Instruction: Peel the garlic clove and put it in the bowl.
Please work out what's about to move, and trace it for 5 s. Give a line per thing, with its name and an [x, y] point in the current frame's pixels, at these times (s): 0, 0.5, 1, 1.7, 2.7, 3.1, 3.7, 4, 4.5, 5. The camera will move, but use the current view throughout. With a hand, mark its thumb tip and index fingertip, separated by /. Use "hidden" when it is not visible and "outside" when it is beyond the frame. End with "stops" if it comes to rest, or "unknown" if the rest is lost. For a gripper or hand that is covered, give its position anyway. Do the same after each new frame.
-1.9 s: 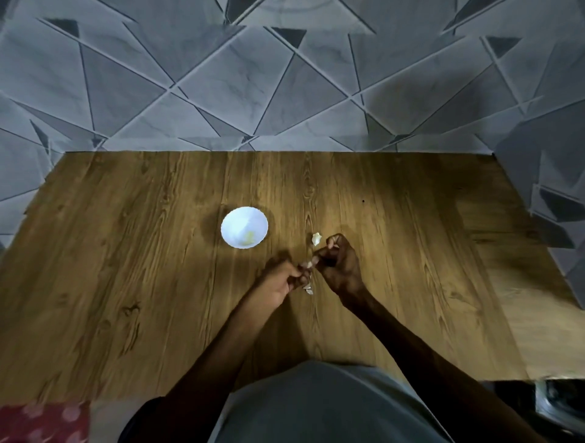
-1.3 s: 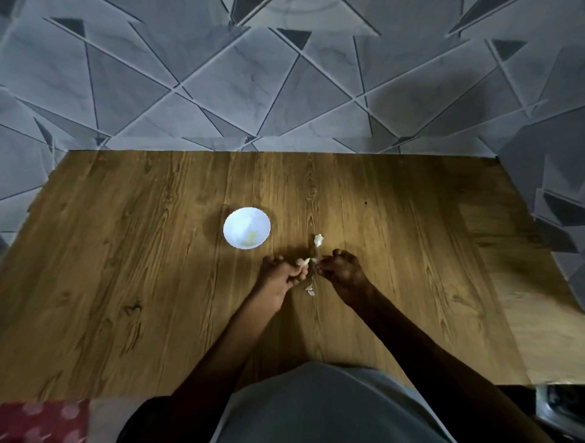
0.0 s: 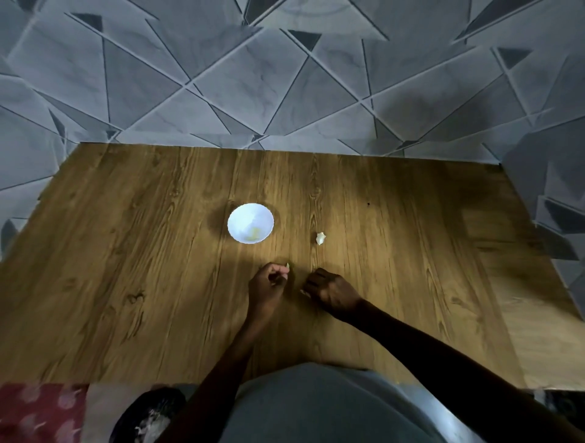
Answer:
papery garlic skins: [303, 292] [296, 276] [271, 276] [277, 289] [191, 393] hidden hidden hidden hidden hidden
left hand: [284, 277]/[287, 271] [290, 267]/[300, 273] [272, 267]/[283, 263] [278, 277]/[287, 275] [190, 377]/[196, 369] outside outside outside outside [254, 286]/[259, 283]
right hand: [307, 293]/[304, 288] [301, 279]/[298, 281] [323, 272]/[317, 272] [308, 289]/[301, 291] [211, 365]/[202, 372] outside outside outside [72, 438]/[59, 442] [281, 287]/[273, 282]

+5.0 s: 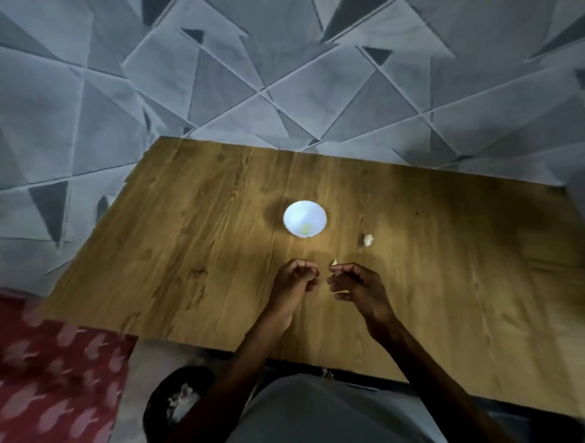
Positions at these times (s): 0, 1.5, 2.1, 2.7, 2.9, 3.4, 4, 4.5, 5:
white garlic clove cluster: [367, 240] [369, 238] [367, 242] [372, 240] [374, 242] [378, 245] [373, 241] [369, 244] [364, 240]
left hand: [311, 273]/[317, 271] [354, 239]/[357, 237] [365, 246]/[367, 236] [372, 244]/[371, 233] [370, 245]/[370, 236] [377, 249]/[379, 238] [377, 244]/[376, 238] [368, 244]/[367, 238] [355, 249]/[358, 241]
right hand: [337, 276]/[331, 272] [366, 241]/[369, 239] [372, 245]/[369, 238] [378, 241]/[374, 237] [374, 242]/[372, 238] [379, 246]/[376, 241] [369, 238]/[371, 239] [367, 242]/[367, 242] [365, 236]/[362, 234]

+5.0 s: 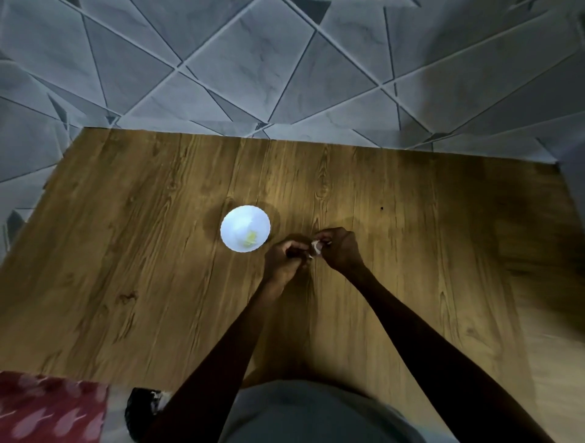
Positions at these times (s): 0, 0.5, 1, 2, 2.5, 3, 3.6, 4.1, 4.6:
small garlic clove: [308, 256] [313, 267] [322, 295] [318, 289] [316, 286] [310, 280] [313, 283] [309, 285] [308, 271]
left hand: [305, 259]/[308, 250] [306, 273]/[311, 264] [304, 304]/[284, 273] [306, 303]/[284, 271] [313, 286]/[314, 284] [305, 285]/[309, 285] [307, 285]/[309, 289] [305, 282]/[307, 278] [304, 276]/[309, 274]
right hand: [317, 243]/[314, 241] [315, 269]/[314, 263] [327, 290]/[326, 298] [323, 295]/[322, 298] [319, 282]/[318, 281] [320, 277]/[312, 276] [320, 275]/[317, 281] [316, 283]/[315, 284] [317, 269]/[314, 266]

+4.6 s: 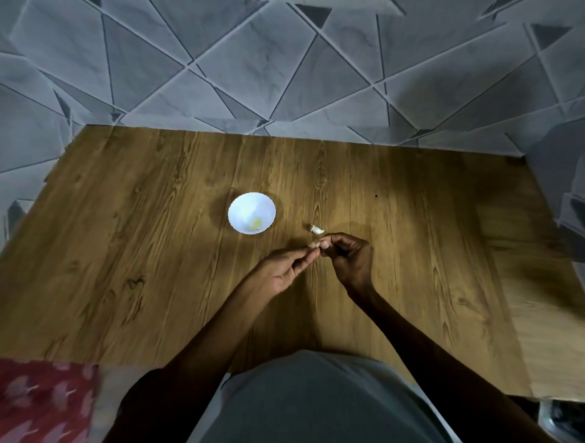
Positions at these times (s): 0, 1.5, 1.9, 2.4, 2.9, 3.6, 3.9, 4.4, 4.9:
small garlic clove: [316, 245] [320, 253] [320, 251] [319, 249] [318, 245] [302, 256] [290, 259] [291, 259] [269, 254]
left hand: [313, 249]/[317, 248] [311, 257]/[309, 255] [313, 256]/[314, 255] [312, 252]/[319, 253] [311, 247]/[314, 247] [299, 258]/[299, 253] [285, 262]/[287, 258] [284, 262]/[289, 257] [273, 257]/[269, 252]
right hand: [324, 242]/[321, 240] [324, 251]/[324, 252] [324, 250]/[325, 249] [324, 247]/[322, 246] [325, 245]/[322, 245] [323, 253]/[321, 254] [326, 254]/[319, 251] [295, 260]/[292, 260] [293, 269]/[292, 266]

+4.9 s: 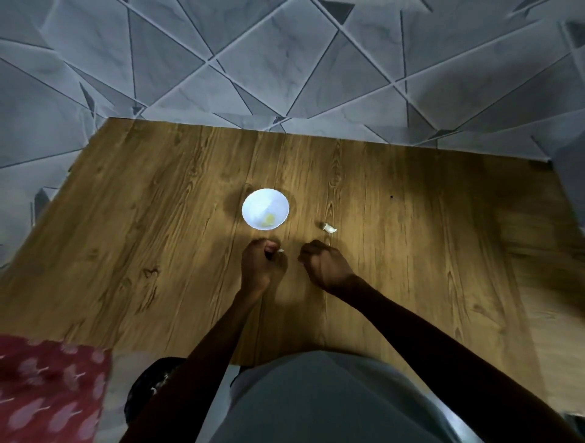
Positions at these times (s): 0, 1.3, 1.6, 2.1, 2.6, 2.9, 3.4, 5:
papery garlic skins: hidden [327, 269] [323, 274] [315, 284] [305, 295] [276, 289] [271, 297] hidden
left hand: [284, 253]/[281, 249] [286, 277]/[292, 269] [286, 281]/[292, 272] [297, 270]/[306, 272] [299, 276]/[306, 273] [270, 274]/[287, 263] [264, 279]/[283, 269] [119, 423]/[137, 406]
right hand: [304, 266]/[303, 263] [337, 272]/[326, 257] [338, 278]/[324, 271] [334, 270]/[329, 266] [318, 281]/[306, 281] [342, 262]/[334, 256] [316, 277]/[315, 261] unknown

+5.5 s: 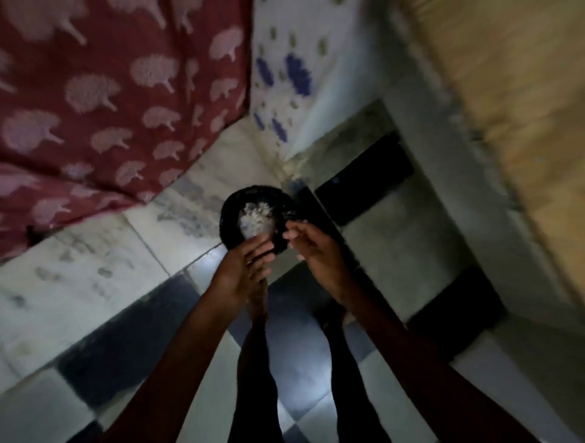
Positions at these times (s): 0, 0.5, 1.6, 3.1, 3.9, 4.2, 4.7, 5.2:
left hand: [255, 242]/[269, 236] outside outside outside outside outside outside outside
right hand: [289, 237]/[285, 229] outside outside outside outside outside outside outside

